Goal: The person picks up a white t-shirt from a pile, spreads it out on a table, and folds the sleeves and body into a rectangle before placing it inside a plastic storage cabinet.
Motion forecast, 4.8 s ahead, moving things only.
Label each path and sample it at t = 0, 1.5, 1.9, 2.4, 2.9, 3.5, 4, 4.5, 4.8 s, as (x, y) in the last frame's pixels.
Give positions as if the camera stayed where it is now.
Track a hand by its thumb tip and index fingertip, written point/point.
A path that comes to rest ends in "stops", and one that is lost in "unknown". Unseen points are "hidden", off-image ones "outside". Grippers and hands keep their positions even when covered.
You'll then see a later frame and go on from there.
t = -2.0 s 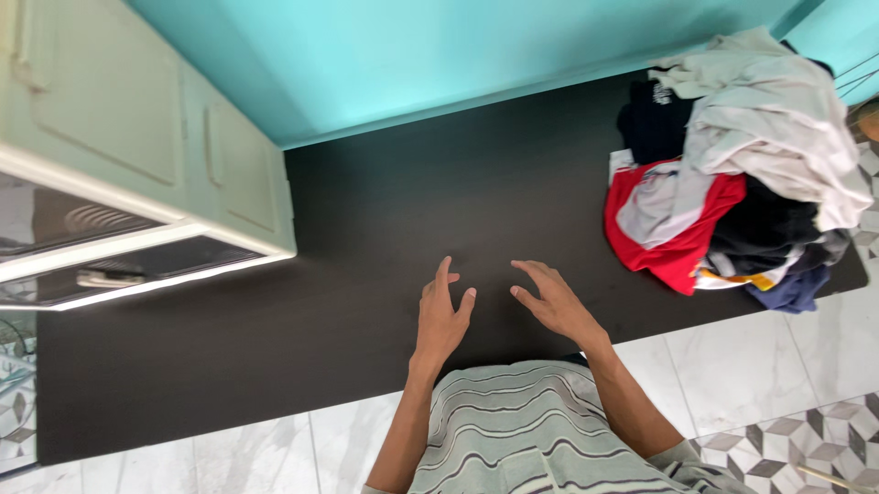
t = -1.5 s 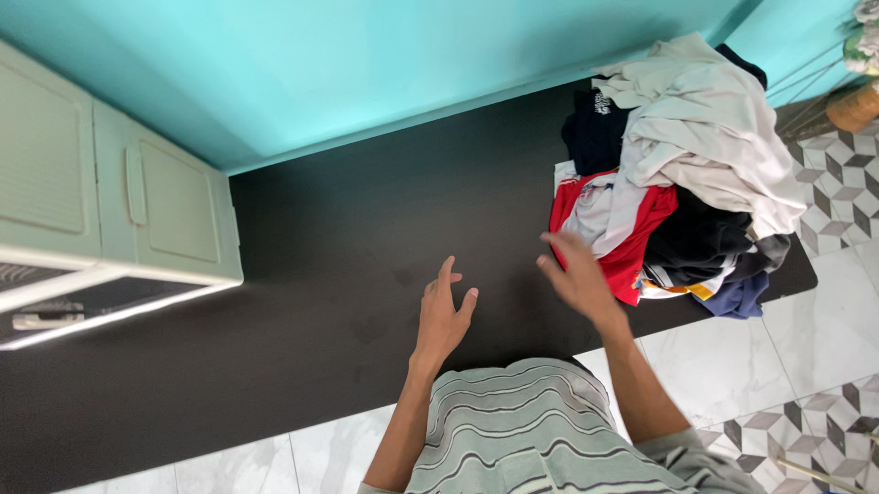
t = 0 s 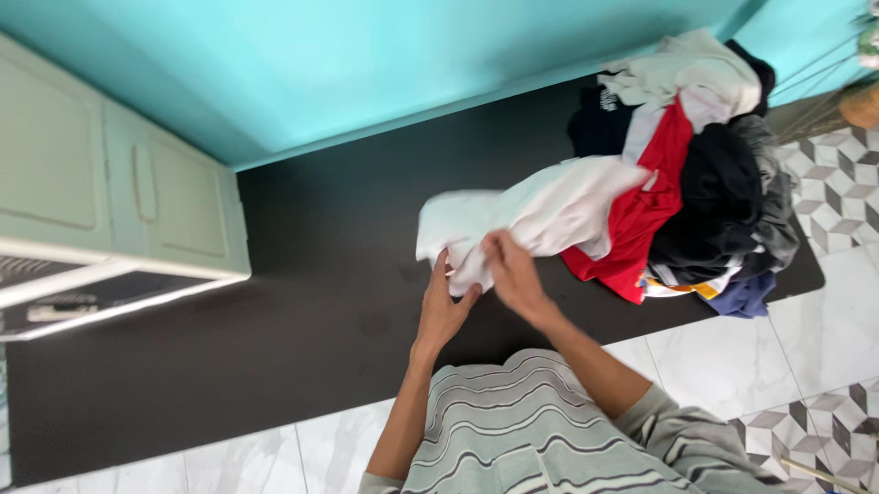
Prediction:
white t-shirt: (533, 215) (448, 240) (475, 268) (405, 277) (444, 247) (463, 240) (424, 268) (420, 264) (424, 238)
left hand: (478, 288)/(444, 251) (398, 279)/(381, 255) (410, 255)/(414, 252) (371, 225)/(384, 220) (374, 233)/(325, 210) (407, 274)/(403, 263) (356, 256)/(370, 250) (334, 267)/(337, 254) (341, 264)/(326, 235)
right hand: (490, 245)/(487, 247) (482, 205)/(472, 203) (517, 178)/(506, 178) (432, 315)/(435, 264) (532, 199)/(502, 190) (570, 193)/(557, 201) (514, 280)/(524, 244) (513, 254)/(505, 246) (525, 206)/(535, 185)

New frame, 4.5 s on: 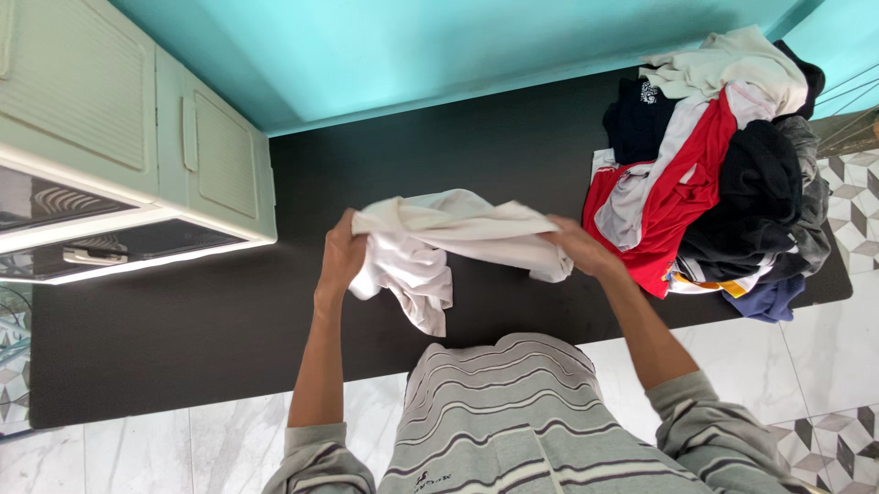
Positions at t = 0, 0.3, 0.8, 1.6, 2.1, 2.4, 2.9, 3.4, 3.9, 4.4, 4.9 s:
white t-shirt: (446, 239) (454, 213) (442, 153) (469, 260) (452, 225) (439, 200) (448, 216) (446, 232) (449, 231) (443, 243) (436, 230)
left hand: (365, 232)/(369, 219) (372, 229)/(360, 199) (312, 173)/(318, 156) (380, 213)/(377, 207) (349, 176)/(343, 169) (327, 126)/(311, 113) (376, 260)/(341, 254) (380, 324)/(373, 331) (389, 356)/(384, 356) (333, 349)/(334, 352) (369, 341)/(347, 323)
right hand: (538, 239)/(531, 232) (557, 192)/(569, 171) (574, 127)/(591, 114) (536, 185)/(535, 184) (557, 146)/(552, 140) (539, 96)/(545, 79) (517, 224)/(521, 220) (519, 295)/(551, 273) (535, 318)/(550, 317) (565, 318)/(567, 326) (570, 321)/(583, 317)

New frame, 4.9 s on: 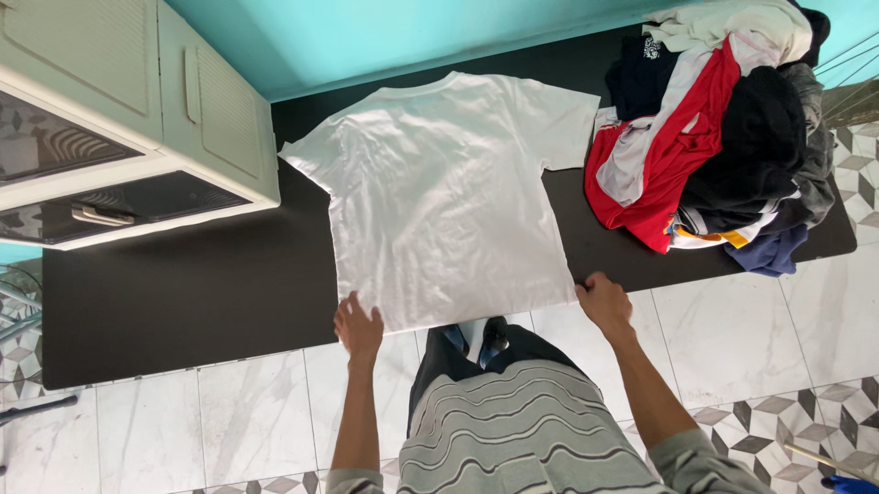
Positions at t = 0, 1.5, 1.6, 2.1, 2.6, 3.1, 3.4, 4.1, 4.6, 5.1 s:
left hand: (375, 310)/(353, 292) (304, 169)/(314, 166) (293, 168)/(292, 171) (388, 170)/(365, 149) (396, 160)/(368, 135) (421, 158)/(401, 125) (431, 169)/(411, 139) (431, 200)/(407, 179) (439, 232)/(418, 199) (438, 236)/(417, 208)
right hand: (577, 289)/(589, 286) (518, 175)/(528, 147) (519, 175)/(529, 148) (491, 145)/(498, 118) (476, 135)/(488, 110) (454, 137)/(458, 108) (482, 137)/(490, 107) (496, 179)/(504, 153) (555, 169)/(571, 150) (571, 142)/(574, 143)

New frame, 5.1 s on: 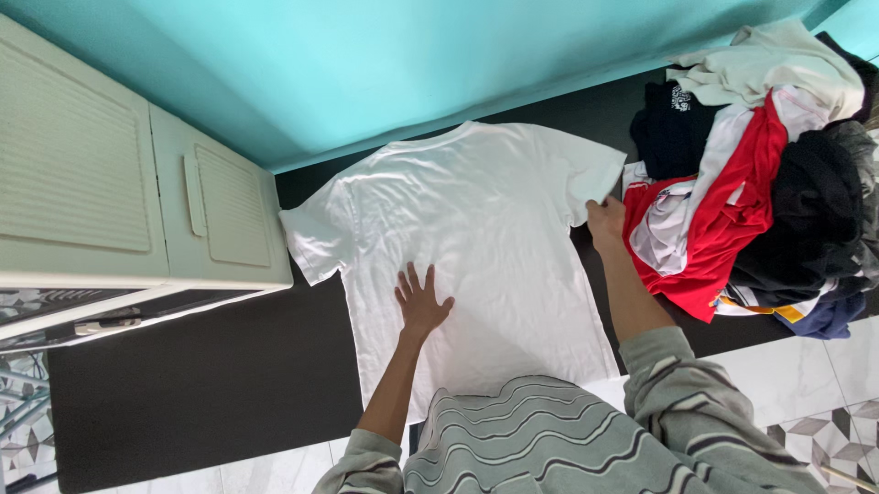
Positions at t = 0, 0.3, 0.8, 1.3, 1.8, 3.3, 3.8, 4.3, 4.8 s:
white t-shirt: (460, 261) (465, 260) (458, 251) (453, 249) (429, 264) (432, 288) (426, 279) stops
left hand: (452, 298)/(429, 267) (498, 225)/(488, 219) (527, 187)/(523, 183) (487, 150)/(485, 149) (427, 221)/(398, 210) (482, 372)/(488, 375) (469, 389)/(460, 390) (465, 351)/(452, 351) (445, 251)/(434, 244)
right hand: (588, 197)/(591, 196) (538, 212)/(547, 201) (556, 262)/(562, 234) (532, 279)/(536, 275) (503, 307)/(508, 287) (510, 449)/(495, 397) (531, 427)/(522, 400) (565, 353)/(561, 329) (541, 247)/(536, 230)

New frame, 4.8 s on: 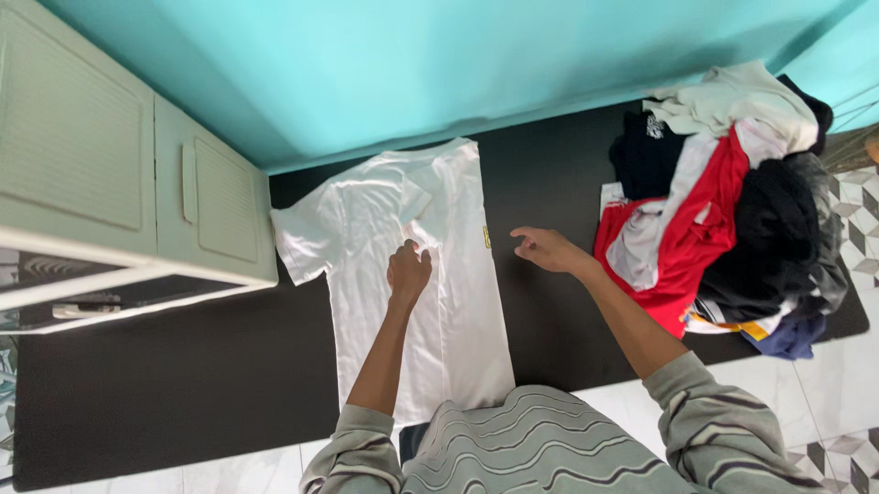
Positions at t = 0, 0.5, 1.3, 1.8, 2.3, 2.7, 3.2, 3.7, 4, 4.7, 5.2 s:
white t-shirt: (412, 277) (410, 256) (405, 265) stops
left hand: (426, 251)/(416, 245) (424, 211)/(400, 193) (368, 205)/(362, 205) (379, 226)/(355, 218) (366, 239)/(350, 228) (381, 214)/(372, 196) (376, 195)/(369, 197) (451, 222)/(451, 215) (484, 266)/(480, 259) (412, 245)/(408, 255) (450, 257)/(435, 232)
right hand: (517, 249)/(514, 234) (484, 158)/(474, 142) (458, 147)/(457, 144) (454, 146)/(450, 128) (460, 179)/(450, 160) (463, 180)/(451, 161) (470, 170)/(453, 146) (469, 160)/(455, 144) (459, 170)/(453, 155) (462, 169)/(452, 153) (438, 230)/(427, 205)

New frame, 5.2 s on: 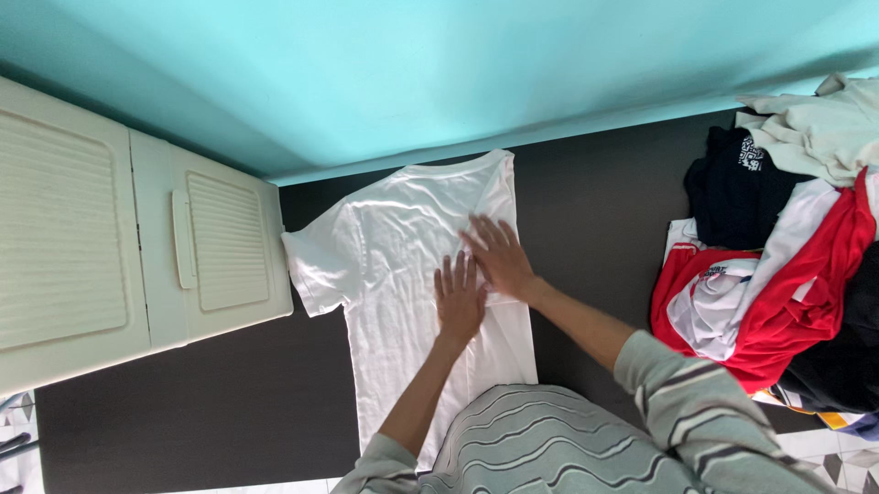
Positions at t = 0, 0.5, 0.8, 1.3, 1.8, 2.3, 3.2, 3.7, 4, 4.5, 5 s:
white t-shirt: (433, 291) (434, 300) (427, 301) (430, 303) (429, 295) (432, 304) (436, 319) (436, 310) stops
left hand: (485, 288)/(470, 258) (451, 309)/(425, 289) (476, 335)/(459, 323) (472, 345)/(459, 346) (469, 382)/(466, 383) (490, 437)/(484, 413) (487, 468)/(504, 441) (457, 453)/(442, 452) (468, 420)/(461, 414) (486, 384)/(470, 352) (498, 370)/(484, 333)
right hand: (474, 259)/(463, 229) (519, 256)/(528, 227) (525, 320)/(529, 306) (527, 365)/(537, 357) (530, 395)/(538, 395) (523, 416)/(529, 412) (527, 455)/(522, 442) (540, 453)/(547, 450) (545, 415)/(546, 420) (529, 344)/(534, 317) (493, 286)/(503, 256)

